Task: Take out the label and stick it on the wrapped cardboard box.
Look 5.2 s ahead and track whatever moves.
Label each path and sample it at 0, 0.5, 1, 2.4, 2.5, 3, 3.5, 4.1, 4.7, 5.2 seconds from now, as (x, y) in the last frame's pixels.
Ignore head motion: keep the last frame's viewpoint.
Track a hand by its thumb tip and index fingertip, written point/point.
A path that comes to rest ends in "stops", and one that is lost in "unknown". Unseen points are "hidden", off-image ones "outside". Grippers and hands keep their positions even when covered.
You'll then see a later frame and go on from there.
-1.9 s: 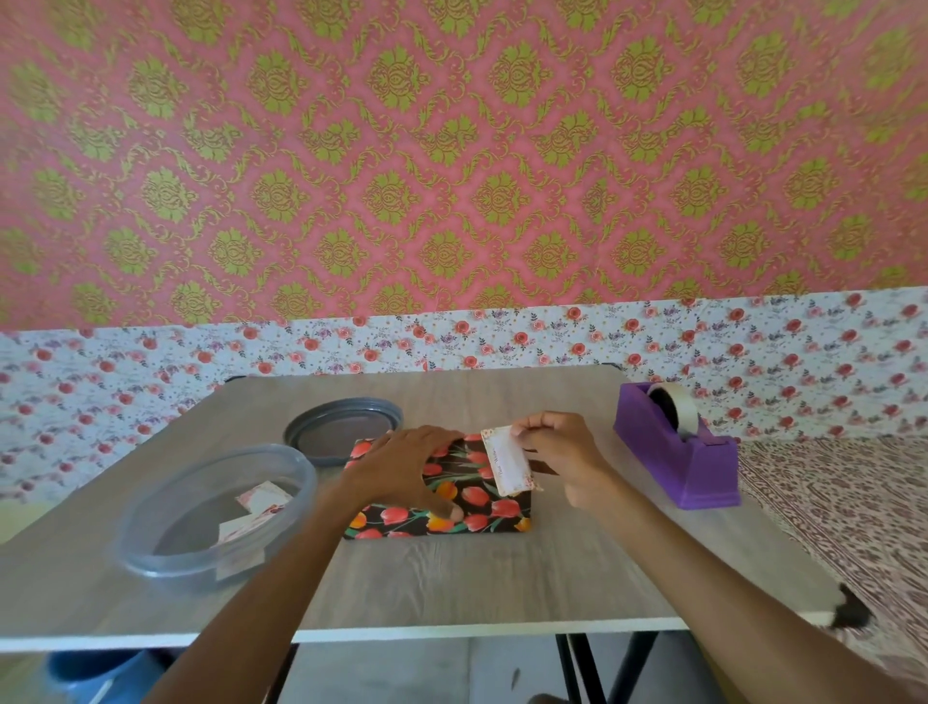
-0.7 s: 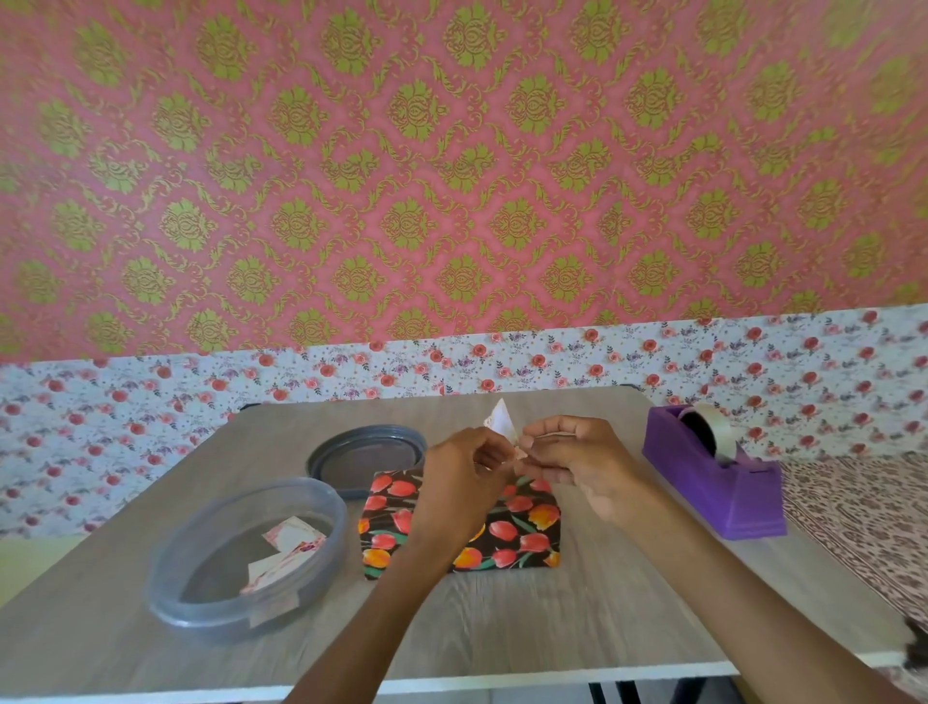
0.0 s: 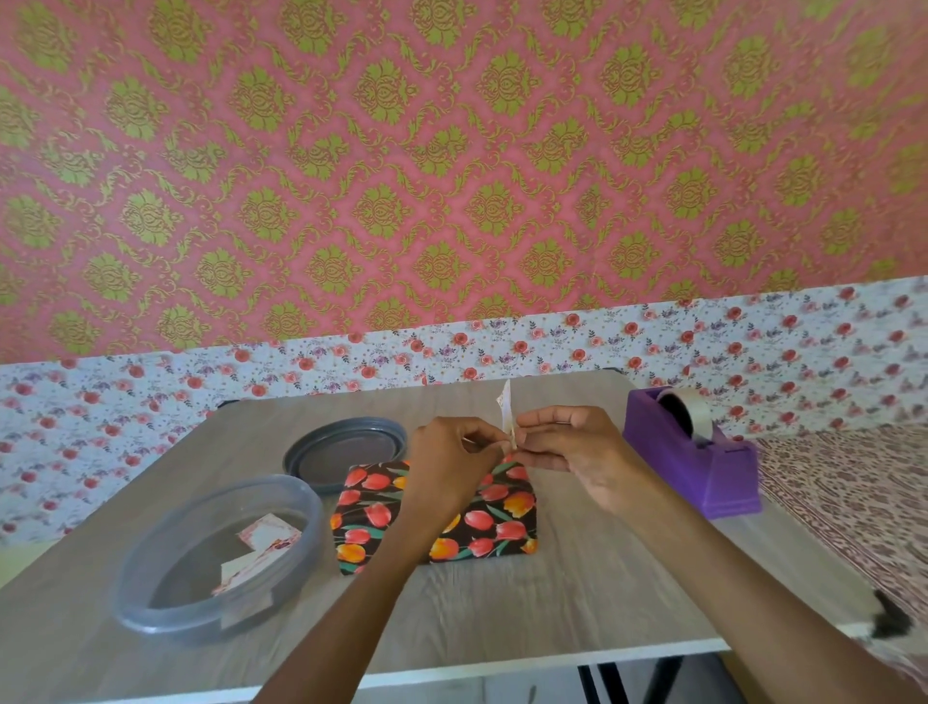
white label sticker: (506, 412) (524, 426) (513, 433) (450, 408) (448, 405) (430, 426) (453, 412) (447, 435) (437, 448) (443, 472)
white label backing paper: hidden hidden (568, 441) hidden hidden hidden hidden hidden hidden (544, 490)
left hand: (508, 441)/(510, 441) (524, 435)/(539, 443) (481, 418)/(490, 421) (433, 386)/(437, 402) (416, 379)/(413, 395) (390, 433)/(401, 412) (421, 447)/(414, 429) (431, 466)/(449, 425) (396, 442)/(404, 464) (399, 464)/(394, 474)
right hand: (516, 443)/(517, 428) (532, 437)/(532, 427) (587, 435)/(576, 434) (475, 408)/(470, 421) (474, 405)/(467, 422) (454, 421)/(451, 430) (458, 431)/(460, 411) (452, 460)/(447, 408) (462, 436)/(472, 425) (452, 452)/(477, 433)

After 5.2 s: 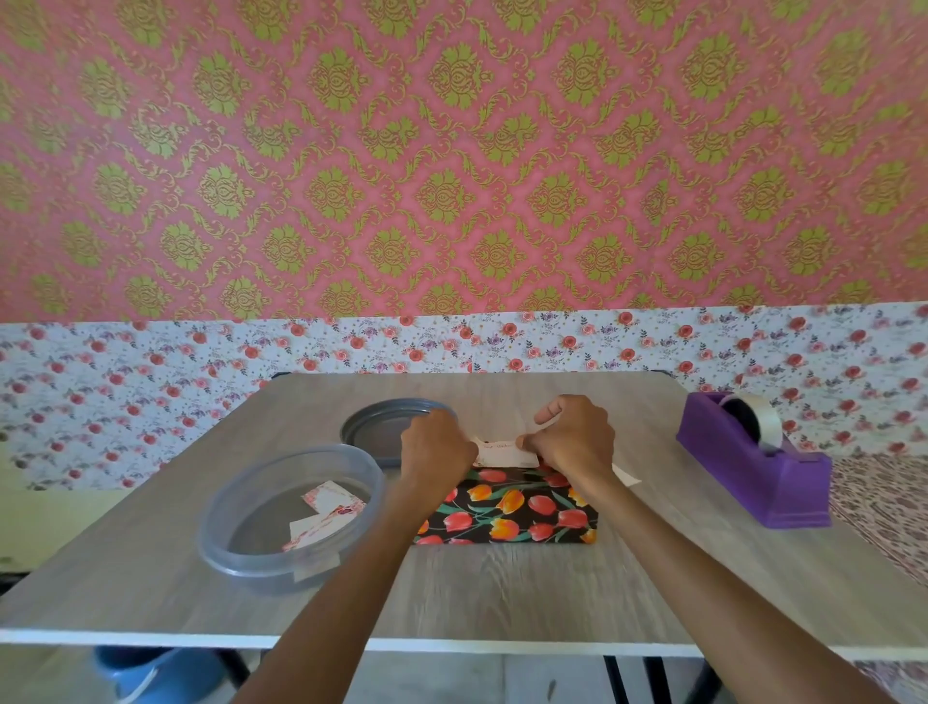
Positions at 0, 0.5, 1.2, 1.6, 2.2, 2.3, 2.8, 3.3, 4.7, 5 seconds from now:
white label sticker: (505, 454) (507, 455) (495, 456) (489, 457) (505, 458) (503, 459) (505, 458) (504, 457) (500, 341) (494, 347)
box wrapped in tulip paper: (503, 499) (503, 499) (503, 499) (503, 499) (503, 499) (503, 499) (503, 499) (504, 493) (499, 361) (494, 366)
left hand: (462, 443)/(456, 452) (475, 444)/(452, 442) (482, 479)/(482, 445) (486, 484)/(489, 471) (488, 491)/(481, 450) (488, 490)/(484, 455) (501, 499)/(481, 435) (489, 487)/(489, 447) (477, 371)/(462, 348) (465, 371)/(455, 349)
right hand: (514, 436)/(539, 420) (517, 439)/(545, 421) (508, 505)/(506, 441) (511, 499)/(500, 444) (514, 498)/(524, 435) (515, 502)/(522, 438) (500, 524)/(517, 450) (499, 530)/(518, 452) (510, 365)/(546, 351) (504, 365)/(536, 359)

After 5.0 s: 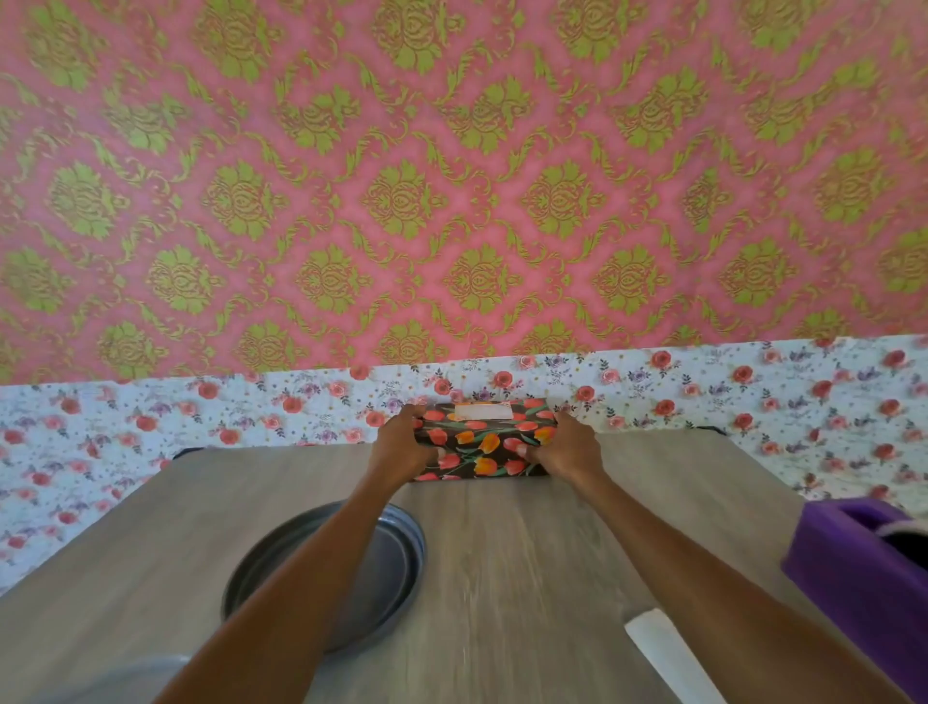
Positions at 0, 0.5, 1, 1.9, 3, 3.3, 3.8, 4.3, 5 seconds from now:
round gray lid: (334, 578) (334, 578) (330, 581) outside outside outside outside outside outside
left hand: (441, 453)/(426, 416) (422, 448)/(414, 405) (256, 590)/(270, 589) outside outside outside outside outside outside
right hand: (498, 439)/(543, 422) (519, 434)/(540, 407) (357, 651)/(355, 619) (171, 668)/outside outside/(170, 673) outside/(181, 659) (123, 699)/(192, 652) (177, 683)/(232, 658) (150, 680)/(220, 665)

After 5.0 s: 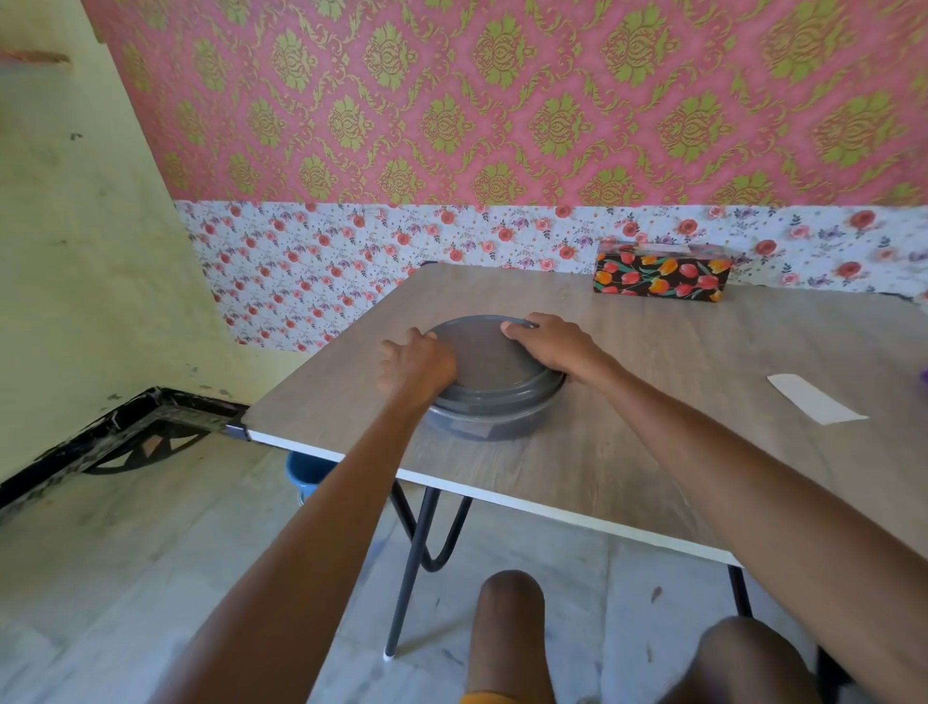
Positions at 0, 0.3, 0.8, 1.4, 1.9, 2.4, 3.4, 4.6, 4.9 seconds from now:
white label backing paper: (815, 399) (815, 399) (815, 399) (815, 399) (815, 399) (789, 389) (727, 383) (650, 156) (594, 133)
round gray lid: (489, 361) (490, 360) (499, 276) (485, 257) stops
clear round plastic container: (492, 421) (491, 419) (492, 308) (474, 284) stops
left hand: (426, 334)/(415, 341) (429, 331)/(418, 348) (435, 314)/(444, 311) (465, 330)/(443, 313) (474, 306)/(484, 303) (682, 376)/(697, 377) (724, 352)/(722, 344) (659, 100)/(662, 76) (605, 72)/(596, 84)
right hand: (502, 320)/(517, 336) (523, 321)/(526, 341) (531, 292)/(532, 294) (492, 262)/(505, 264) (537, 279)/(536, 284) (829, 388)/(808, 390) (749, 353)/(755, 347) (665, 120)/(671, 99) (609, 98)/(603, 61)

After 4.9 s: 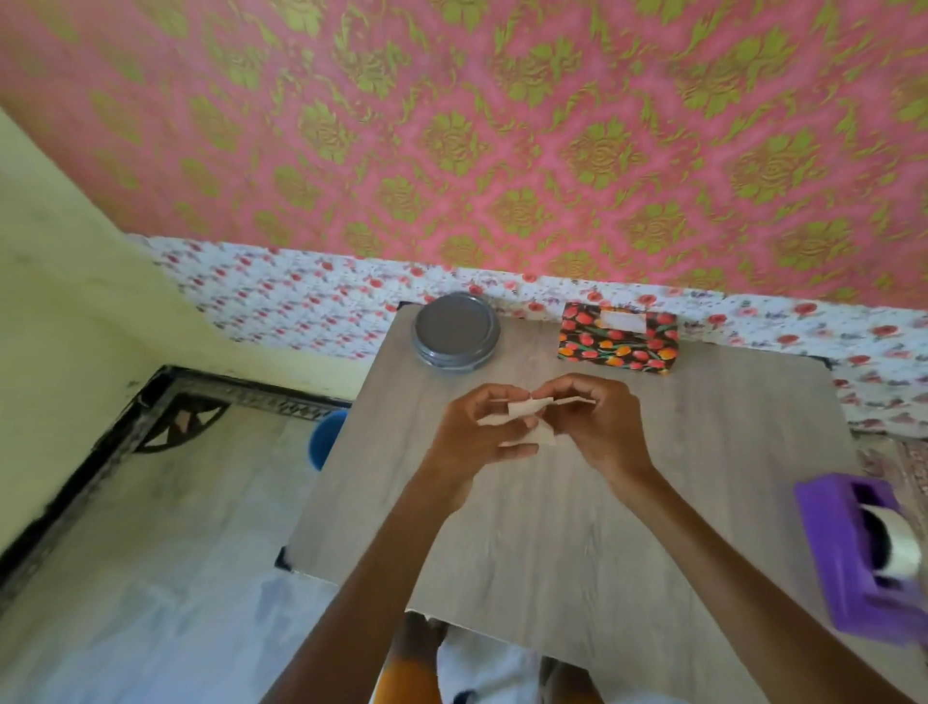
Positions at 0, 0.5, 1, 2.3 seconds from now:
white label backing paper: (531, 418) (262, 434) (141, 453) (341, 431)
left hand: (533, 419)/(529, 405) (269, 428)/(263, 406) (121, 457)/(155, 443) (303, 425)/(306, 424)
right hand: (540, 410)/(532, 399) (276, 432)/(278, 412) (162, 449)/(138, 443) (346, 432)/(345, 433)

